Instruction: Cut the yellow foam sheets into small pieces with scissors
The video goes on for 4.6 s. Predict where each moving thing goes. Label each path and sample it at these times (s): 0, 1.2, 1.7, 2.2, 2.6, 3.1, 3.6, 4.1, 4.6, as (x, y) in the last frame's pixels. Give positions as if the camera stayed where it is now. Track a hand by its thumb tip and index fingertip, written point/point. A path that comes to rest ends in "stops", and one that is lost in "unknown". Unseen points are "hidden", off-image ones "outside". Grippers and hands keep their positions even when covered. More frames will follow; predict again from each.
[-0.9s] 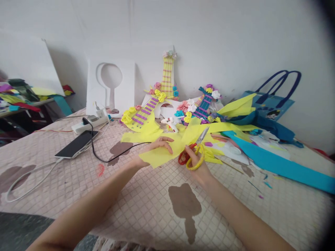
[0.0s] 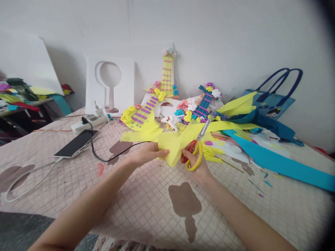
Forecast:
scissors with yellow and red handles: (197, 145) (185, 148) (175, 156) (181, 170) stops
long yellow foam strip: (175, 144) (157, 131) (155, 130) (171, 147) (175, 153) (174, 146) (174, 150) stops
right hand: (183, 149)/(188, 152) (180, 154)/(184, 152) (179, 162)/(180, 154) (182, 150)/(175, 143) (197, 139)/(186, 135) (184, 147)/(185, 138) (178, 153)/(183, 139) (178, 154)/(182, 140) (179, 153)/(181, 142)

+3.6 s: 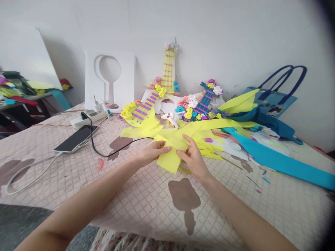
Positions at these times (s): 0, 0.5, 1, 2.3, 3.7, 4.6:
long yellow foam strip: (175, 146) (174, 144) (173, 146) (178, 142) (179, 137) (179, 137)
left hand: (172, 150)/(174, 148) (172, 148)/(171, 148) (171, 148)/(169, 150) (173, 151)/(172, 154) (171, 149)/(169, 146) (168, 145)/(167, 148)

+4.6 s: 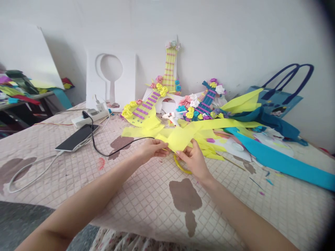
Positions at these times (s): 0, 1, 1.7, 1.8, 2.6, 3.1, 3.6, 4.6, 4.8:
long yellow foam strip: (181, 137) (174, 145) (175, 144) (175, 145) (175, 152) (172, 157) (179, 153) (172, 184) (174, 185)
left hand: (169, 145)/(168, 148) (173, 153)/(172, 150) (172, 148)/(172, 143) (172, 149)/(172, 144) (171, 148)/(171, 147) (177, 155)/(175, 146) (175, 166)/(182, 157) (174, 149)/(172, 150) (174, 148)/(176, 151)
right hand: (177, 151)/(185, 137) (179, 151)/(185, 137) (180, 151)/(182, 146) (180, 151)/(182, 146) (181, 150)/(181, 149) (183, 149)/(183, 150) (189, 144)/(191, 144) (179, 150)/(181, 152) (180, 148)/(183, 151)

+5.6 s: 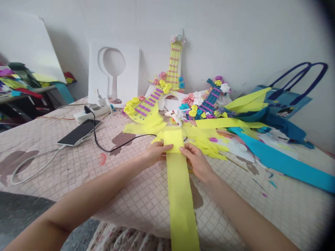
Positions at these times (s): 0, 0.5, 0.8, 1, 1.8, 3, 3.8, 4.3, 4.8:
long yellow foam strip: (179, 183) (177, 182) (175, 182) (174, 182) (173, 181) (173, 184) (172, 188) (173, 187) (172, 185)
left hand: (175, 145)/(175, 147) (170, 140)/(174, 143) unknown
right hand: (180, 149)/(181, 151) (176, 153)/(176, 152) (177, 152)/(177, 151) (178, 150)/(179, 152) (181, 148)/(182, 151) (182, 149)/(183, 149) (181, 151)/(182, 154) (186, 146)/(186, 149) (186, 146)/(188, 150)

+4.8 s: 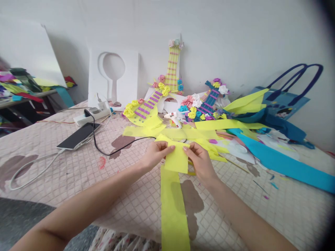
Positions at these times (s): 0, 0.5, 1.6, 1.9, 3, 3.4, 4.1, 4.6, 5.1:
long yellow foam strip: (172, 188) (177, 185) (179, 185) (179, 185) (177, 184) (175, 185) (174, 189) (170, 192) (168, 195)
left hand: (176, 147)/(171, 154) (173, 142)/(173, 149) (173, 144)/(169, 154) (172, 143)/(168, 155) (176, 149)/(175, 151) (179, 155)/(175, 157) (182, 159)/(180, 160) (184, 166)/(180, 167) (183, 171)/(181, 171)
right hand: (185, 148)/(188, 153) (180, 151)/(180, 153) (179, 152)/(179, 154) (181, 150)/(179, 152) (180, 151)/(179, 150) (186, 146)/(187, 148) (192, 143)/(191, 147) (187, 146)/(186, 148) (185, 148)/(184, 152)

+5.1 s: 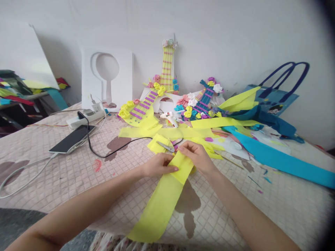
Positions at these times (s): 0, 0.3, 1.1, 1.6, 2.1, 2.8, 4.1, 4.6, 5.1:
long yellow foam strip: (165, 195) (164, 189) (166, 186) (168, 186) (168, 186) (168, 183) (168, 195) (170, 192) (169, 186)
left hand: (180, 170)/(177, 170) (176, 163)/(178, 164) (170, 147)/(168, 152) (168, 144)/(166, 148) (167, 142)/(165, 144) (168, 146)/(166, 145) (173, 151)/(170, 154) (171, 147)/(169, 152) (172, 152)/(172, 154)
right hand: (181, 147)/(180, 152) (190, 138)/(179, 145) (177, 150)/(179, 153) (178, 149)/(184, 139) (180, 148)/(180, 146) (181, 148)/(180, 146) (176, 150)/(176, 153) (176, 149)/(177, 153) (181, 145)/(180, 149)

